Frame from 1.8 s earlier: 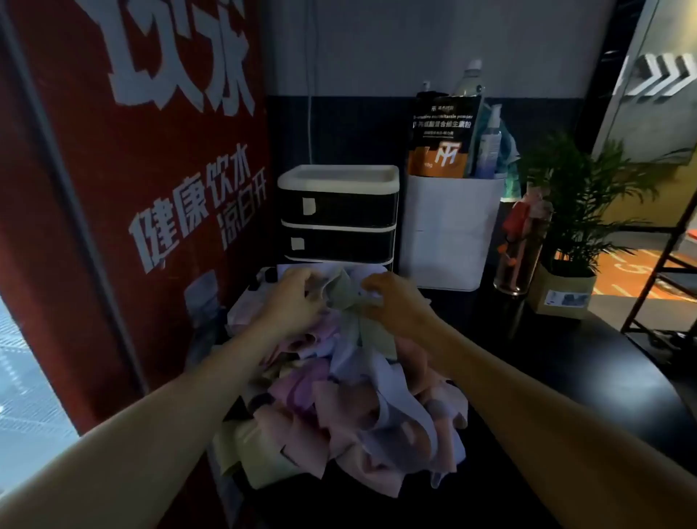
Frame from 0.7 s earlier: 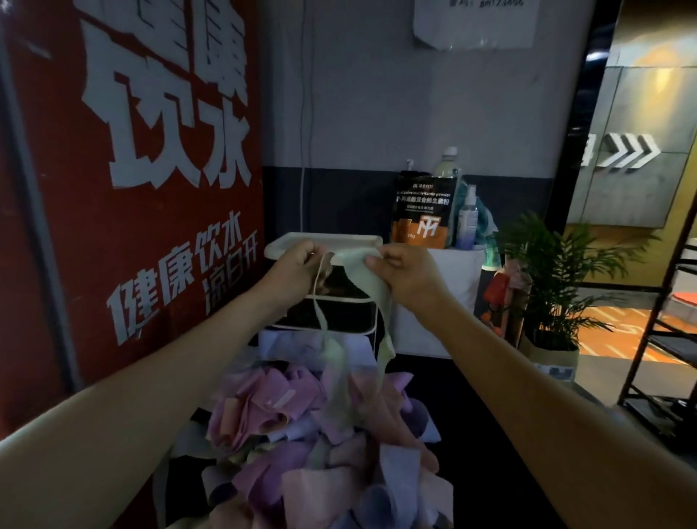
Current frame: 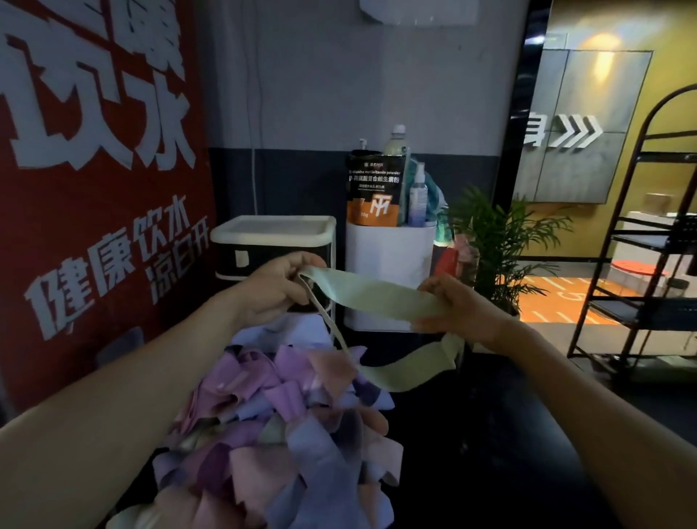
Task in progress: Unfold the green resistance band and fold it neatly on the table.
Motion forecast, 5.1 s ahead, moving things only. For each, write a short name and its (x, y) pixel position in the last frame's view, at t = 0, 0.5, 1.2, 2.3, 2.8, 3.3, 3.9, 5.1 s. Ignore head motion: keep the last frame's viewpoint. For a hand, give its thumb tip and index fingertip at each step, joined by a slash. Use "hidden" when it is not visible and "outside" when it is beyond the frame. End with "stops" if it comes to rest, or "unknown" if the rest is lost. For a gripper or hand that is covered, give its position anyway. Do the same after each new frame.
green resistance band: (376, 303) (420, 331) (480, 452) (511, 384) (509, 388) (497, 387) (497, 399) (497, 399)
left hand: (312, 301)/(326, 267) (337, 278)/(339, 278) (390, 348)/(392, 358) (417, 352)/(411, 358) (477, 394)/(488, 390) (446, 385)/(457, 375) (316, 372)/(333, 358) (251, 360)/(251, 374)
right hand: (412, 328)/(417, 297) (455, 355)/(467, 366) (513, 438)/(530, 465) (562, 394)/(564, 395) (572, 402)/(568, 399) (554, 393)/(554, 382) (387, 382)/(383, 370) (306, 342)/(313, 339)

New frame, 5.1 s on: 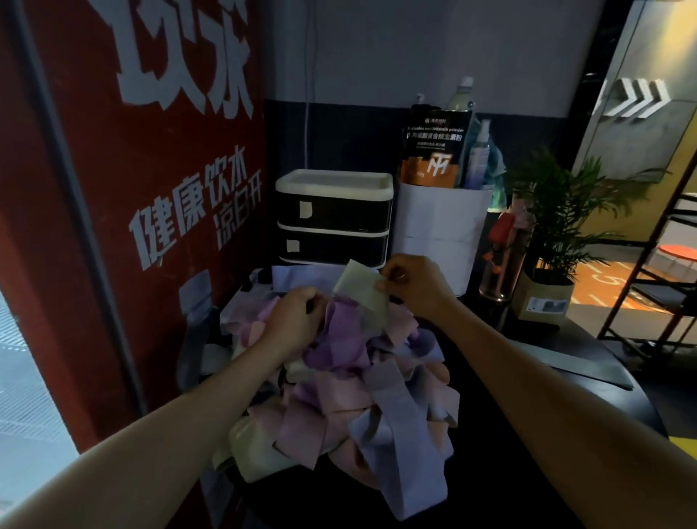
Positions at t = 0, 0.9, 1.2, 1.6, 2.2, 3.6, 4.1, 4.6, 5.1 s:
green resistance band: (363, 289) (462, 273) (504, 274) (517, 278) (508, 290) (491, 301) (515, 284) (519, 310) (567, 320)
left hand: (322, 299)/(321, 312) (453, 223)/(445, 232) (483, 237)/(480, 229) (501, 238)/(500, 237) (495, 228)/(497, 230) (480, 229)/(481, 233) (497, 224)/(509, 226) (508, 228)/(509, 227) (564, 247)/(569, 234)
right hand: (376, 286)/(382, 283) (468, 229)/(478, 231) (497, 238)/(507, 242) (513, 215)/(521, 222) (473, 275)/(490, 253) (530, 254)/(515, 246) (511, 231)/(519, 234) (526, 233)/(536, 239) (594, 238)/(576, 249)

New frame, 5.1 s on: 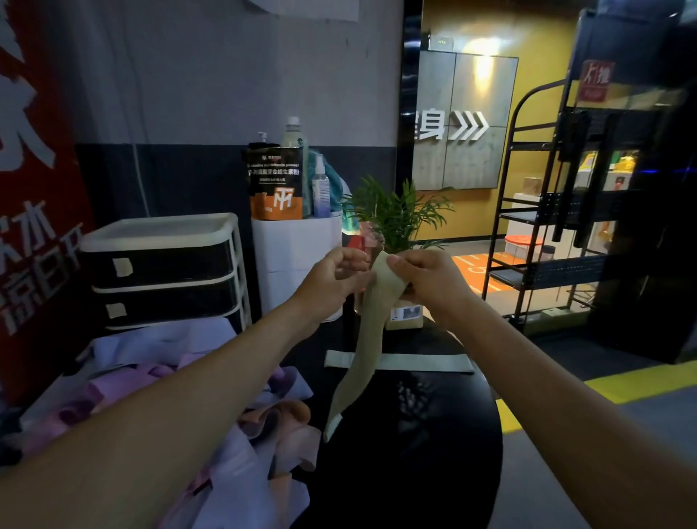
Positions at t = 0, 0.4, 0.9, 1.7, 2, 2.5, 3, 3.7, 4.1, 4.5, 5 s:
green resistance band: (367, 344) (410, 334) (415, 338) (398, 358) (397, 357) (395, 358) (405, 366) stops
green resistance band: hidden hidden hidden hidden hidden hidden hidden outside outside outside (122, 461)
left hand: (371, 270)/(371, 259) (427, 327)/(430, 311) (355, 348)/(348, 349) (338, 344)/(337, 344) (350, 355)/(340, 333) (346, 372)/(346, 350) (344, 342)/(343, 322) (146, 413)/(148, 394) outside outside (120, 367)/(109, 374)
right hand: (390, 259)/(380, 271) (456, 251)/(448, 275) (503, 311)/(496, 320) (470, 354)/(473, 363) (452, 351)/(461, 338) (416, 367)/(411, 349) (381, 347)/(379, 328) (195, 406)/(203, 385) (78, 521)/(95, 501) (119, 522)/(115, 506) (237, 372)/(227, 374)

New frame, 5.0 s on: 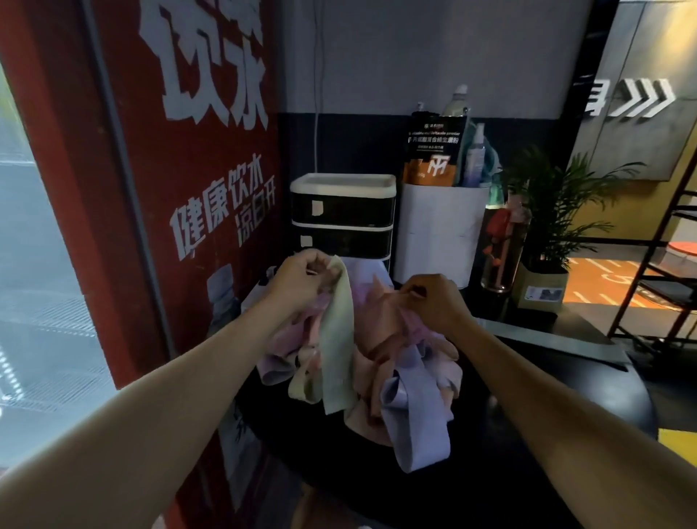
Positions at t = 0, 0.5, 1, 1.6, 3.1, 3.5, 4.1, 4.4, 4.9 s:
green resistance band: (337, 333) (402, 302) (416, 269) (445, 233) (512, 311) (540, 302) (544, 314) (540, 332) (528, 333)
left hand: (338, 270)/(336, 272) (418, 226)/(412, 223) (442, 188)/(443, 193) (391, 196)/(395, 199) (541, 275)/(543, 264) (533, 315)/(533, 304) (479, 293)/(476, 296) (481, 302)/(480, 302) (480, 334)/(477, 310)
right hand: (409, 296)/(399, 297) (426, 266)/(419, 270) (428, 255)/(427, 257) (492, 249)/(493, 260) (547, 270)/(550, 270) (613, 274)/(617, 278) (642, 317)/(645, 324) (629, 332)/(632, 339) (583, 331)/(589, 315)

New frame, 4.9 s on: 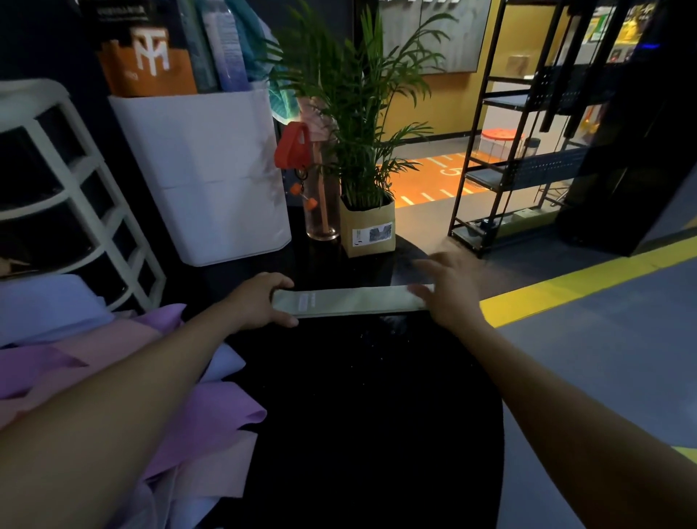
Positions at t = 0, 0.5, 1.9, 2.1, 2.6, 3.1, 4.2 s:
green resistance band: (354, 300) (355, 301) (376, 317) stops
left hand: (296, 324)/(291, 285) (283, 322)/(286, 286) (150, 341)/(160, 313) (3, 407)/(22, 366) outside outside outside
right hand: (410, 282)/(415, 257) (362, 311)/(361, 283) (204, 343)/(206, 314) (84, 408)/(95, 354) outside outside outside/(11, 259)

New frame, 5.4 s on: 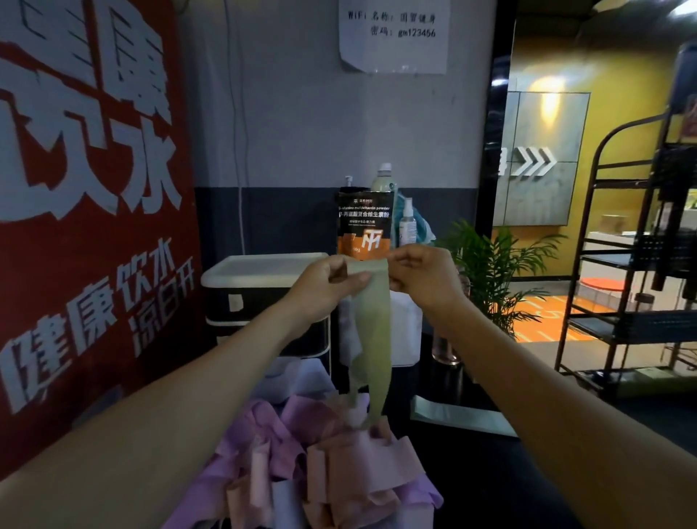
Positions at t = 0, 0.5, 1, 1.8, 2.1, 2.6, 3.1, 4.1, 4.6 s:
green resistance band: (370, 333) (391, 330) (422, 337) (420, 336) (422, 353) (421, 379) (432, 363) (476, 394) (494, 359)
left hand: (367, 273)/(367, 275) (405, 291)/(401, 279) (394, 356)/(374, 374) (340, 335)/(331, 333) (334, 334)/(336, 327) (356, 359)/(355, 348) (348, 329)/(345, 335) (476, 326)/(472, 317) (503, 367)/(504, 350)
right hand: (383, 265)/(380, 264) (414, 257)/(414, 261) (497, 280)/(498, 285) (515, 329)/(514, 328) (514, 335)/(519, 334) (513, 358)/(509, 355) (529, 369)/(532, 376) (481, 304)/(475, 309) (523, 274)/(521, 271)

